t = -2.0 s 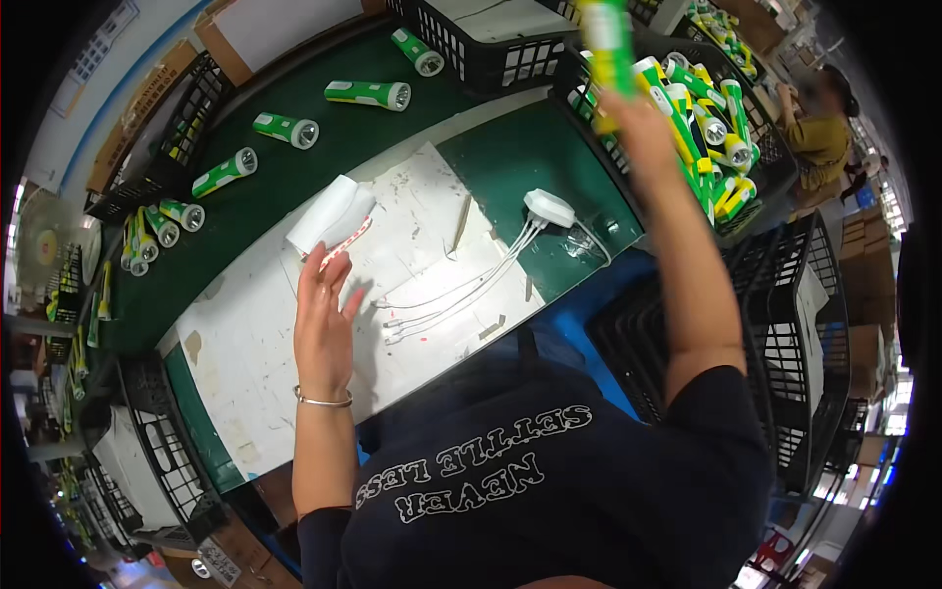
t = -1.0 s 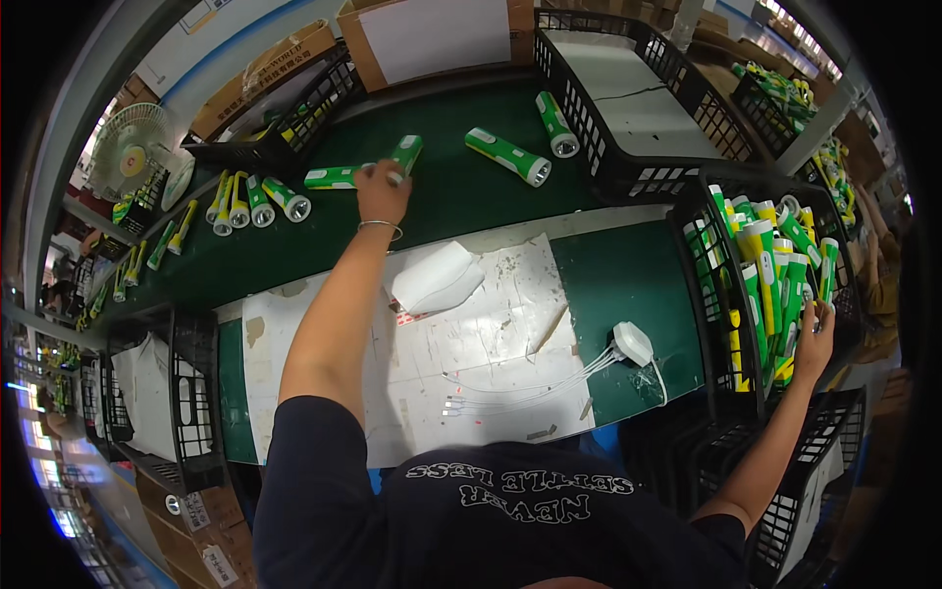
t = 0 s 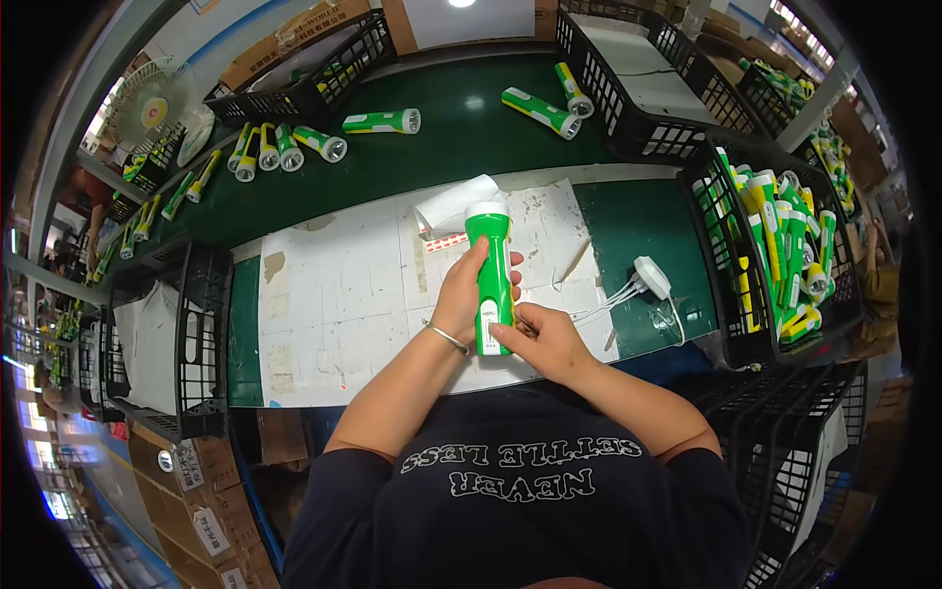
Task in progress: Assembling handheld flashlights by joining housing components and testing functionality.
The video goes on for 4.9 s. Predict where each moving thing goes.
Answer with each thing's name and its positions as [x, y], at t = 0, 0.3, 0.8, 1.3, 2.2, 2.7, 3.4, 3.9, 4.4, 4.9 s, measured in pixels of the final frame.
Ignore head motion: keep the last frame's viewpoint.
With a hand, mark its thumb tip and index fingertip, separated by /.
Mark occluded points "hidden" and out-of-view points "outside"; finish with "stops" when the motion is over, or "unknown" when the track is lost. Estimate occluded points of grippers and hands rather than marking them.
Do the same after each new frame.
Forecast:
green and yellow flashlight: [492, 277] [479, 279] [475, 283] [473, 291] [436, 298] [471, 287] [443, 249] [789, 204] [796, 231] [771, 209]
green and yellow flashlight: [383, 121] [383, 121] [383, 121] [383, 121] [383, 121] [383, 121] [383, 121] [383, 121] [415, 116] [437, 99]
white multi-head charging cable: [586, 315] [604, 305] [602, 302] [605, 300] [544, 320] [551, 318] [544, 322] [556, 314] stops
left hand: [478, 239]/[513, 256] [468, 238]/[495, 251] [453, 232]/[494, 244] [493, 266]/[488, 244] [458, 331]/[455, 297] [476, 329]/[470, 270] [452, 270]/[434, 240] [441, 230]/[437, 201] [414, 133]/[425, 101] [444, 123]/[427, 98]
right hand: [492, 332]/[515, 343] [528, 305]/[526, 319] [513, 359]/[526, 352] [504, 294]/[542, 300] [495, 302]/[492, 271] [508, 283]/[511, 285] [521, 302]/[528, 286] [786, 236]/[799, 246] [803, 257]/[816, 258] [776, 250]/[797, 223]

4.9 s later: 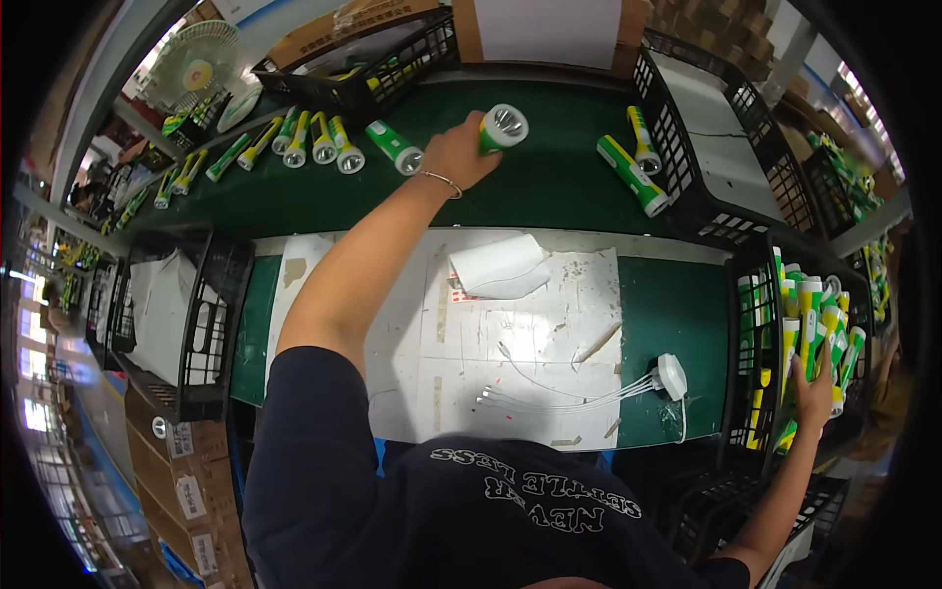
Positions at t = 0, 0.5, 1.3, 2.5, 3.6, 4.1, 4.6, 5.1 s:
green and yellow flashlight: [493, 133] [500, 318] [501, 344] [500, 365] [485, 350] [249, 348] [166, 469] hidden
white multi-head charging cable: [567, 398] [567, 398] [628, 398] [525, 416] [560, 395] [566, 387] stops
left hand: [497, 159]/[482, 126] [498, 277]/[522, 289] [505, 323]/[515, 321] [464, 406]/[470, 366] [491, 395]/[486, 347] [215, 392]/[236, 338] [155, 455]/[166, 460] [145, 436]/[141, 439]
right hand: [800, 362]/[828, 339] [806, 362]/[834, 331] [518, 401]/[532, 397] [526, 407]/[522, 347] [530, 361]/[537, 357] [531, 349]/[534, 342] [541, 314]/[546, 313] [632, 227]/[663, 203]

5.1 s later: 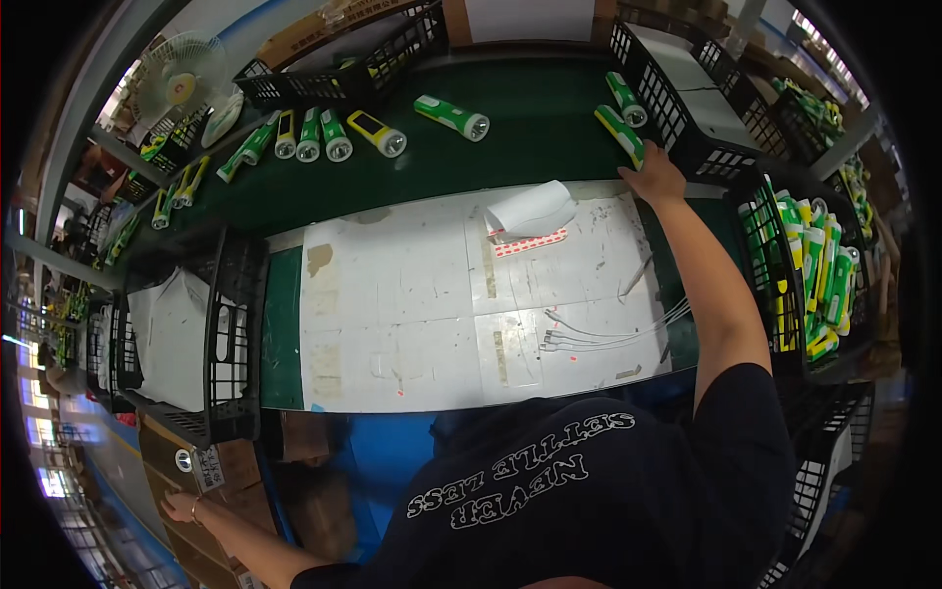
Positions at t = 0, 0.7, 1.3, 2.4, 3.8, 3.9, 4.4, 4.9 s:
green and yellow flashlight: [623, 135] [581, 295] [559, 297] [555, 313] [556, 300] [562, 297] [564, 295] [599, 336]
white multi-head charging cable: [611, 336] [611, 336] [603, 331] [592, 331] [610, 330] [611, 329] [609, 333] [615, 328]
thin metal pin tool: hidden [635, 242] hidden hidden hidden [599, 275] [599, 280] [638, 258]
left hand: [166, 492]/[163, 497] [566, 263]/[591, 281] [536, 258]/[560, 276] [558, 287]/[550, 275] [554, 340]/[532, 288] [559, 339]/[536, 284] [545, 330]/[536, 277] [598, 350]/[590, 312]
right hand: [625, 169]/[647, 145] [619, 273]/[599, 225] [613, 310]/[609, 308] [580, 308]/[614, 314] [579, 299]/[577, 298] [583, 298]/[581, 299] [578, 299]/[579, 301] [623, 274]/[597, 248]

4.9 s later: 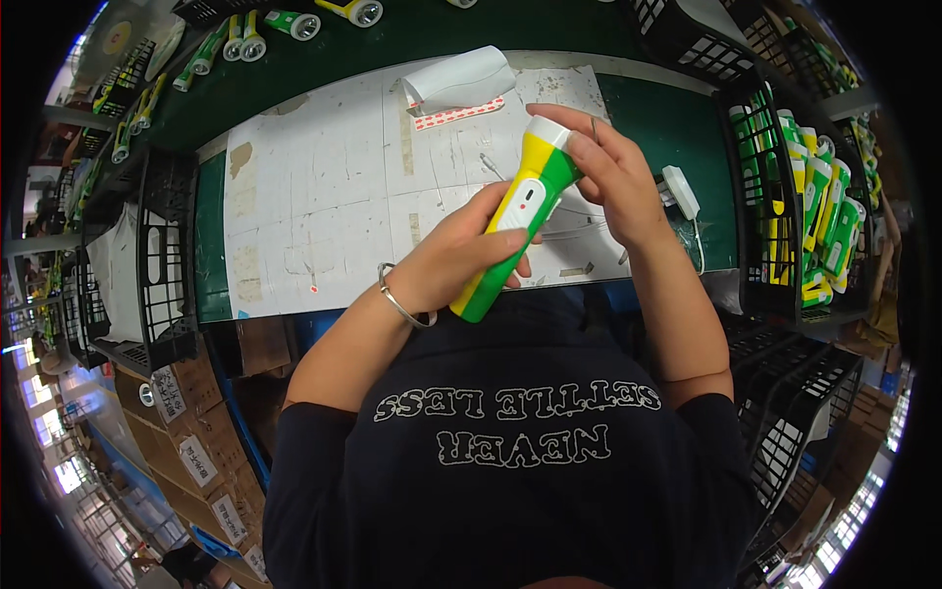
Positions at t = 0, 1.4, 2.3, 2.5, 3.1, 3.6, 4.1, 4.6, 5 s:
green and yellow flashlight: [517, 218] [519, 227] [825, 193] [806, 194] hidden hidden hidden hidden hidden
green and yellow flashlight: outside outside outside outside outside outside outside [498, 203] [486, 185]
white multi-head charging cable: [577, 215] [577, 215] [577, 215] [577, 215] [577, 215] [577, 215] [577, 215] [577, 215] [577, 234]
thin metal pin tool: [593, 130] [599, 178] hidden hidden hidden hidden hidden [598, 107] hidden
left hand: [523, 239]/[531, 195] [525, 209]/[545, 193] outside [181, 584]/[236, 584] unknown
right hand: [567, 144]/[539, 113] [546, 188]/[531, 132] [861, 245]/[846, 244] [822, 247]/[820, 246] [616, 18]/[629, 3] outside outside [558, 133]/[533, 100] [574, 177]/[558, 188]

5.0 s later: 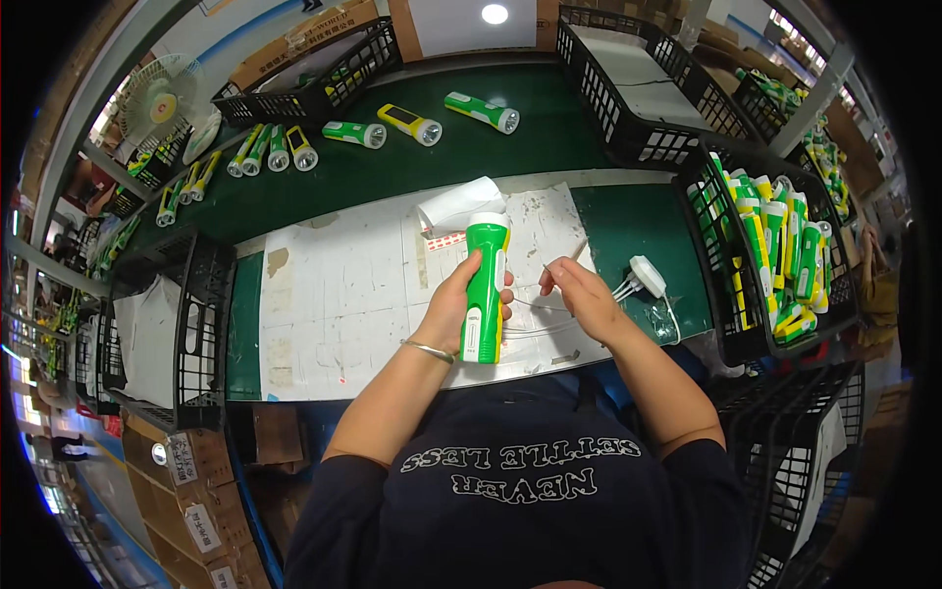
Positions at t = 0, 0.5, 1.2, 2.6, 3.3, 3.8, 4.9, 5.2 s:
green and yellow flashlight: [484, 287] [487, 284] [465, 289] [476, 266] [484, 257] [488, 226] [806, 234] [806, 232]
green and yellow flashlight: [409, 122] [409, 122] [409, 122] [409, 122] [409, 122] [409, 122] [455, 109] [452, 134]
white multi-head charging cable: [556, 317] [602, 291] [536, 310] [549, 312] [544, 314] [556, 306] stops
left hand: [474, 252]/[499, 263] [478, 252]/[498, 254] [479, 268]/[480, 263] [491, 314]/[469, 275] [484, 304]/[465, 257] [499, 267]/[489, 247] [473, 133]/[462, 101] [432, 104]/[438, 103]
right hand: [552, 274]/[541, 286] [507, 318]/[517, 312] [511, 278]/[543, 289] [511, 271]/[511, 271] [511, 273]/[517, 281] [507, 303]/[512, 264] [791, 266]/[801, 261] [794, 256]/[803, 251]

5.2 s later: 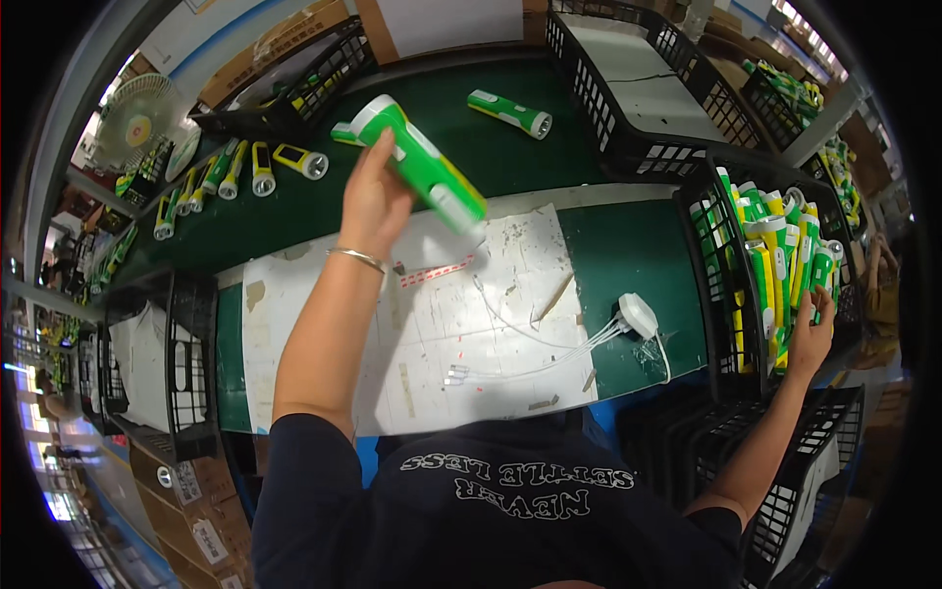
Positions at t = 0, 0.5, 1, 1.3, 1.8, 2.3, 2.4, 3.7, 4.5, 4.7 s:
green and yellow flashlight: [820, 280] [823, 326] hidden hidden hidden hidden hidden hidden hidden hidden
green and yellow flashlight: [419, 163] [449, 318] [460, 334] [461, 345] [458, 347] [463, 358] [452, 361] [454, 313] [391, 292] [462, 298]
white multi-head charging cable: [537, 356] [537, 356] [532, 366] [585, 350] [574, 360] [500, 381] [500, 381] [527, 367] [510, 370] [599, 347]
left hand: [390, 136]/[401, 129] [433, 267]/[467, 276] [459, 293]/[477, 293] [450, 300]/[478, 298] [463, 312]/[476, 298] [453, 380]/[454, 336] [411, 390]/[414, 355] [472, 347]/[448, 303] [419, 297]/[399, 275] [454, 319]/[468, 273]
right hand: [803, 297]/[813, 289] [557, 356]/[568, 323] [507, 364]/[515, 359] [490, 387]/[500, 387] [472, 372]/[510, 367] [502, 369]/[493, 304] [513, 368]/[502, 301] [489, 318]/[494, 321] [484, 347]/[492, 328] [471, 366]/[484, 331]

